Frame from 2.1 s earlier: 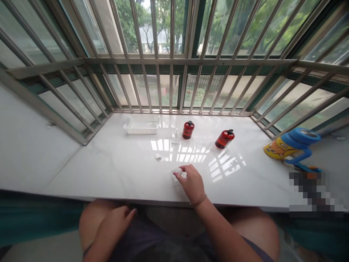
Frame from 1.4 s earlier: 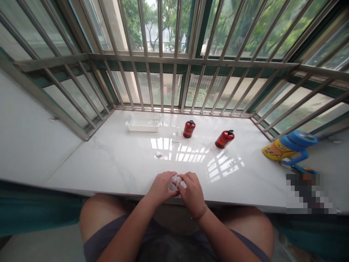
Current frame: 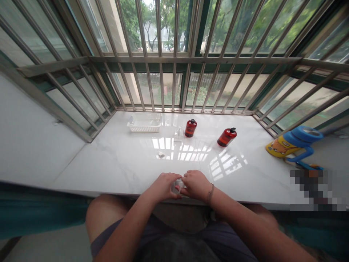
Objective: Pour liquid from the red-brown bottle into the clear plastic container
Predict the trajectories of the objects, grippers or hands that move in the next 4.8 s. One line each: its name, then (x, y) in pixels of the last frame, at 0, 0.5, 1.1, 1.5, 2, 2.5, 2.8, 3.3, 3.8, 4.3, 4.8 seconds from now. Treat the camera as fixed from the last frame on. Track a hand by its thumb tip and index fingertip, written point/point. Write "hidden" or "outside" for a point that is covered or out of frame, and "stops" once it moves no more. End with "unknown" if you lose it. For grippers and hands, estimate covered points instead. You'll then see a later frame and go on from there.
white pump cap: (182, 183) (188, 187) (196, 186) (193, 187) (191, 188) (190, 189) (189, 187) (193, 184) (190, 187) (186, 188) (186, 186)
left hand: (179, 198)/(183, 181) (184, 197)/(183, 179) (185, 197)/(183, 178) (185, 196)/(183, 178) (183, 195)/(183, 178) (184, 195)/(183, 179) (184, 195)/(183, 179) (186, 198)/(183, 179) stops
right hand: (179, 189)/(185, 186) (181, 191)/(184, 183) (197, 186)/(196, 174) (190, 188)/(193, 174) (184, 188)/(191, 173) (187, 191)/(187, 176) (185, 188)/(187, 176) (192, 187)/(189, 178) (187, 189)/(187, 186) (184, 185)/(184, 182) (182, 182)/(193, 179)

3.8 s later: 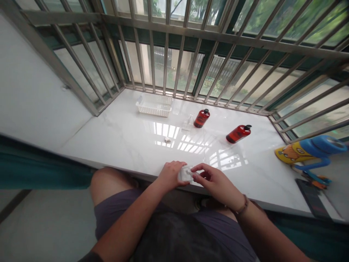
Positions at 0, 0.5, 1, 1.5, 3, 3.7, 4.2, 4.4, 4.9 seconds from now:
clear square plastic container: (185, 174) (184, 174) (184, 174) (185, 174) (184, 175) (185, 174) (184, 174) (185, 174) (167, 167)
white pump cap: (196, 174) (193, 173) (193, 172) (196, 170) (194, 173) (194, 172) (194, 172) (199, 170) (182, 150)
left hand: (189, 183)/(186, 165) (189, 184)/(186, 166) (189, 184)/(187, 166) (188, 185)/(186, 166) (189, 184)/(186, 166) (189, 184)/(186, 166) (189, 184)/(186, 166) (188, 185)/(186, 166) (170, 175)/(167, 159)
right hand: (193, 175)/(192, 172) (192, 170)/(191, 168) (191, 168)/(200, 166) (198, 162)/(203, 162) (191, 171)/(201, 170) (194, 166)/(204, 167) (192, 170)/(203, 169) (201, 163)/(206, 164) (178, 154)/(181, 147)

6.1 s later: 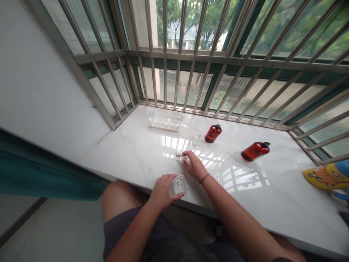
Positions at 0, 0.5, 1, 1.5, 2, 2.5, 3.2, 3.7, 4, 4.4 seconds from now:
clear square plastic container: (179, 186) (179, 185) (178, 185) (186, 181) (187, 181) (188, 181) (188, 181) (188, 181) (190, 182) (201, 183)
large red-brown bottle: (255, 151) (255, 151) (255, 151) (255, 150) (243, 165) (236, 176) (236, 177) (234, 176) (232, 178) (223, 182)
left hand: (181, 195)/(178, 178) (181, 195)/(178, 178) (179, 193)/(177, 177) (186, 188)/(185, 173) (188, 187)/(186, 172) (188, 187)/(187, 172) (189, 188)/(187, 172) (189, 188)/(187, 173) (193, 190)/(188, 173) (204, 194)/(198, 173)
right hand: (185, 162)/(183, 156) (188, 156)/(183, 151) (212, 157)/(210, 156) (255, 146)/(269, 139) (240, 162)/(252, 160) (242, 178)/(252, 167) (250, 176)/(244, 173) (236, 186)/(239, 166) (228, 184)/(234, 170) (218, 189)/(227, 175)

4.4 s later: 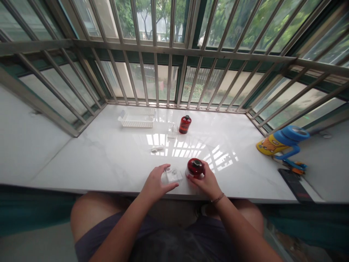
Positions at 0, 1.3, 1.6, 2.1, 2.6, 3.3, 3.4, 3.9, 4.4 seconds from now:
clear square plastic container: (173, 175) (171, 173) (171, 174) (170, 173) (170, 173) (170, 174) (170, 174) (170, 172) (157, 168)
large red-brown bottle: (195, 168) (195, 163) (195, 162) (195, 162) (196, 162) (196, 161) (196, 161) (194, 162) (200, 161)
left hand: (175, 184)/(170, 166) (179, 179)/(172, 158) (179, 180)/(172, 158) (178, 179)/(171, 159) (179, 179)/(171, 159) (179, 179)/(172, 159) (179, 179)/(172, 159) (179, 180)/(172, 159) (160, 178)/(154, 160)
right hand: (189, 175)/(196, 161) (198, 172)/(193, 152) (198, 171)/(192, 151) (201, 169)/(192, 150) (201, 167)/(190, 150) (202, 167)/(191, 149) (202, 167)/(190, 149) (199, 169)/(190, 150) (196, 172)/(200, 152)

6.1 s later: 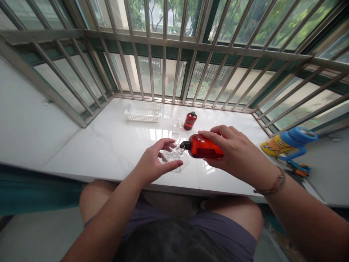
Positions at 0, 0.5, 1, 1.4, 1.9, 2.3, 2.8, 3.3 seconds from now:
clear square plastic container: (173, 156) (173, 157) (173, 157) (173, 157) (173, 157) (170, 149) (151, 141) (144, 144)
large red-brown bottle: (205, 147) (205, 146) (205, 146) (205, 146) (205, 146) (199, 145) (209, 151) (214, 153)
left hand: (182, 163)/(175, 143) (182, 162)/(175, 143) (182, 163)/(175, 143) (182, 163)/(175, 143) (182, 163)/(175, 143) (176, 158)/(170, 140) (154, 148)/(148, 135) (145, 151)/(141, 136)
right hand: (209, 155)/(200, 133) (208, 153)/(198, 133) (209, 153)/(198, 134) (209, 153)/(198, 133) (209, 153)/(198, 134) (197, 156)/(198, 135) (202, 155)/(211, 144) (207, 156)/(218, 148)

